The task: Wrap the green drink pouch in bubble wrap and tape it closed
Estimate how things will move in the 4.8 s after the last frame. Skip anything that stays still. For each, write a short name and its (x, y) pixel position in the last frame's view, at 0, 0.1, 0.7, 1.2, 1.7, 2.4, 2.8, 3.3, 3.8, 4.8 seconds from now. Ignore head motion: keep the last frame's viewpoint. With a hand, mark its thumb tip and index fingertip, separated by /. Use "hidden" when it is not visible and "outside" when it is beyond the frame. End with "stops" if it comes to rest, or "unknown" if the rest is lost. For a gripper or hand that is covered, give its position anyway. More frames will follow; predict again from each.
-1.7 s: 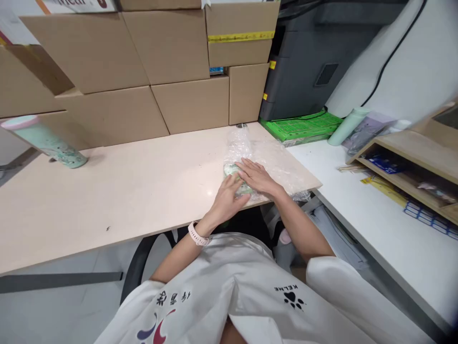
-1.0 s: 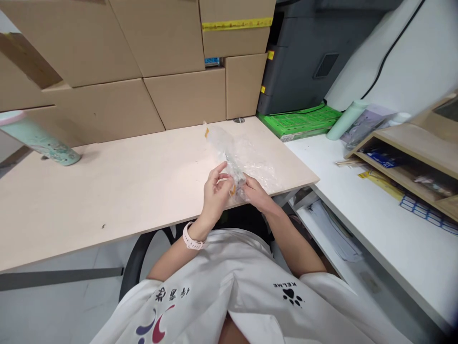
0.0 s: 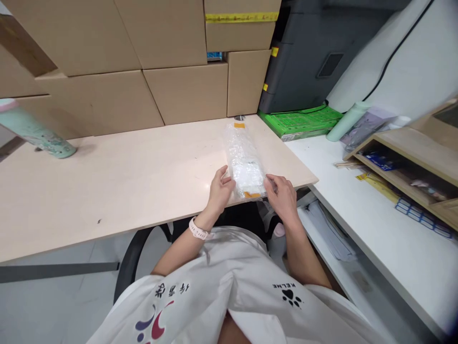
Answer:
green and white drink pouch: (248, 175) (248, 179) (237, 185) (232, 209) (219, 166) (212, 167) (212, 167) (211, 165) (207, 164) (198, 171)
clear bubble wrap sheet with orange tape: (245, 161) (243, 165) (225, 147) (217, 177) (220, 176) (214, 174) (215, 171) (214, 166) (212, 163) (222, 165)
left hand: (236, 182)/(228, 167) (235, 182)/(226, 168) (239, 194)/(223, 169) (184, 154)/(207, 145) (216, 171)/(209, 163) (198, 172)/(185, 155) (212, 181)/(205, 166) (236, 190)/(233, 172) (222, 177)/(223, 164) (197, 191)/(186, 172)
right hand: (265, 181)/(263, 177) (265, 182)/(261, 177) (250, 197)/(251, 182) (247, 218)/(240, 211) (227, 172)/(227, 172) (235, 170)/(232, 155) (241, 170)/(236, 157) (238, 173)/(232, 159) (227, 176)/(223, 163) (270, 177)/(261, 172)

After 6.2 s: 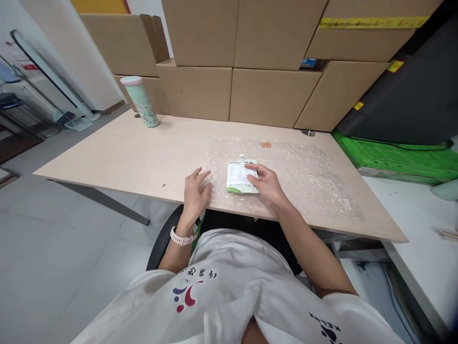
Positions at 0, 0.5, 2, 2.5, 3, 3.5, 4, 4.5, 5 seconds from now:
green and white drink pouch: (241, 177) (220, 182) (256, 180) (262, 182) (260, 177) (277, 183) (279, 186) (279, 192) (300, 188)
clear bubble wrap sheet with orange tape: (276, 179) (275, 179) (295, 180) (298, 181) (296, 176) (301, 181) (298, 181) (296, 181) (299, 177)
left hand: (210, 184)/(211, 172) (198, 179)/(198, 170) (269, 199)/(274, 192) (269, 209)/(275, 203) (244, 180)/(239, 173) (296, 219)/(293, 191) (279, 206)/(277, 187) (273, 192)/(268, 172) (326, 240)/(328, 208)
right hand: (246, 175)/(242, 166) (225, 179)/(221, 174) (268, 194)/(274, 207) (281, 206)/(278, 207) (268, 196)/(263, 191) (291, 208)/(286, 212) (289, 200)/(287, 194) (279, 200)/(272, 189) (326, 218)/(316, 220)

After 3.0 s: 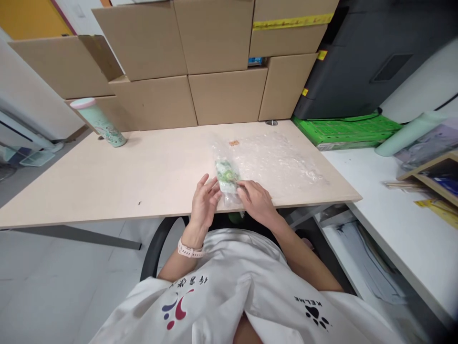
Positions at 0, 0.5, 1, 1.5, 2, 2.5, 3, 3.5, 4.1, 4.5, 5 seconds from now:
green and white drink pouch: (227, 176) (243, 177) (246, 180) (245, 185) (266, 177) (261, 178) (261, 185) (258, 177) (263, 201) (251, 171) (244, 165)
clear bubble wrap sheet with orange tape: (259, 167) (264, 170) (262, 171) (258, 172) (264, 167) (262, 168) (261, 173) (243, 142) (245, 168) (250, 177) (244, 170)
left hand: (213, 181)/(210, 176) (266, 205)/(260, 181) (251, 198)/(246, 181) (238, 187)/(232, 170) (296, 217)/(293, 189) (268, 222)/(279, 204) (254, 178)/(247, 168) (252, 170)/(248, 164) (211, 155)/(231, 150) (246, 167)/(239, 163) (240, 166)/(228, 150)
right hand: (240, 191)/(236, 188) (263, 197)/(259, 201) (260, 190)/(257, 185) (250, 192)/(243, 184) (293, 198)/(286, 201) (283, 196)/(274, 192) (268, 199)/(266, 203) (276, 208)/(281, 191) (266, 205)/(264, 196) (259, 190)/(256, 196) (261, 189)/(261, 171)

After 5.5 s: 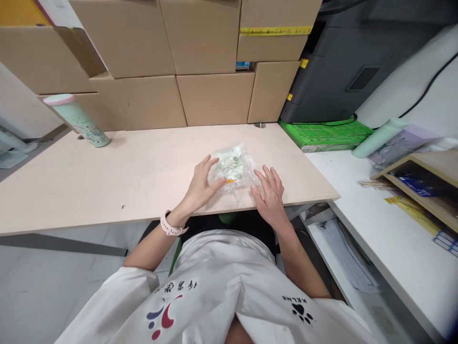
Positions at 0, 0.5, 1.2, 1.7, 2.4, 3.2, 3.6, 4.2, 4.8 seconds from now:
green and white drink pouch: (231, 165) (229, 160) (197, 177) (224, 172) (217, 179) (211, 172) (186, 182) (183, 185) (218, 181)
clear bubble wrap sheet with orange tape: (232, 169) (232, 162) (206, 159) (249, 170) (244, 172) (238, 172) (237, 174) (239, 173) (252, 172)
left hand: (228, 180)/(221, 163) (238, 177)/(234, 156) (198, 190)/(192, 172) (220, 188)/(211, 170) (187, 193)/(185, 189) (221, 209)/(218, 187) (161, 186)/(162, 182) (171, 188)/(165, 177) (243, 208)/(239, 186)
right hand: (253, 189)/(252, 171) (247, 174)/(241, 168) (229, 172)/(218, 172) (295, 193)/(284, 188) (264, 175)/(258, 164) (215, 171)/(211, 169) (192, 180)/(189, 179) (185, 198)/(179, 194) (235, 185)/(232, 190)

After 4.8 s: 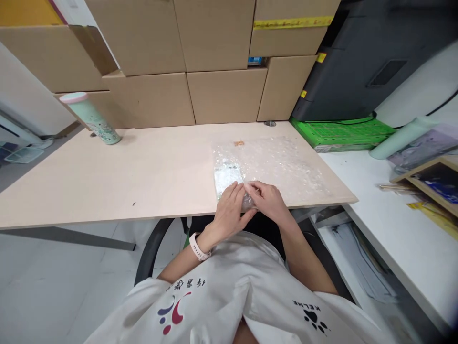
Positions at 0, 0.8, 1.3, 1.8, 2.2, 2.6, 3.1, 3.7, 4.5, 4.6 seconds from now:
green and white drink pouch: (229, 181) (245, 178) (265, 179) (264, 180) (267, 176) (257, 178) (251, 182) (258, 210) (246, 164) (246, 161)
clear bubble wrap sheet with orange tape: (263, 172) (268, 170) (275, 169) (262, 168) (256, 164) (253, 166) (252, 167) (251, 176) (245, 167) (245, 166)
left hand: (255, 209)/(251, 187) (239, 183)/(233, 166) (258, 184)/(255, 173) (258, 188)/(252, 170) (301, 202)/(296, 181) (276, 203)/(279, 194) (258, 205)/(265, 200) (247, 149)/(253, 137) (241, 168)/(237, 153) (239, 170)/(240, 153)
right hand: (247, 186)/(243, 190) (248, 184)/(241, 174) (279, 188)/(269, 184) (269, 190)/(253, 183) (284, 182)/(278, 189) (270, 180)/(270, 175) (255, 186)/(262, 186) (270, 221)/(264, 198) (251, 165)/(258, 146) (250, 168)/(247, 155)

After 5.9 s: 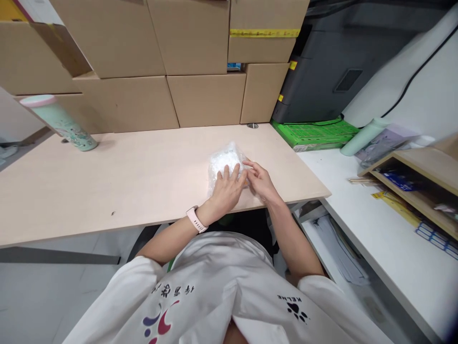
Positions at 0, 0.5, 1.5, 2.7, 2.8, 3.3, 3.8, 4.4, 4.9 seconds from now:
green and white drink pouch: (226, 164) (202, 183) (209, 183) (171, 195) (172, 195) (172, 197) (172, 195) (170, 189) (204, 185)
clear bubble wrap sheet with orange tape: (228, 166) (216, 172) (240, 172) (225, 177) (225, 177) (224, 177) (223, 175) (222, 174) (234, 173)
left hand: (243, 183)/(248, 171) (194, 191)/(190, 169) (200, 192)/(198, 178) (146, 196)/(150, 194) (148, 197)/(150, 193) (149, 202)/(152, 194) (152, 203)/(156, 196) (157, 193)/(154, 183) (223, 207)/(223, 194)
right hand: (242, 169)/(241, 164) (207, 167)/(197, 165) (281, 177)/(274, 165) (179, 187)/(178, 187) (180, 189)/(177, 189) (181, 188)/(177, 188) (188, 189)/(180, 186) (164, 220)/(166, 191) (225, 191)/(222, 191)

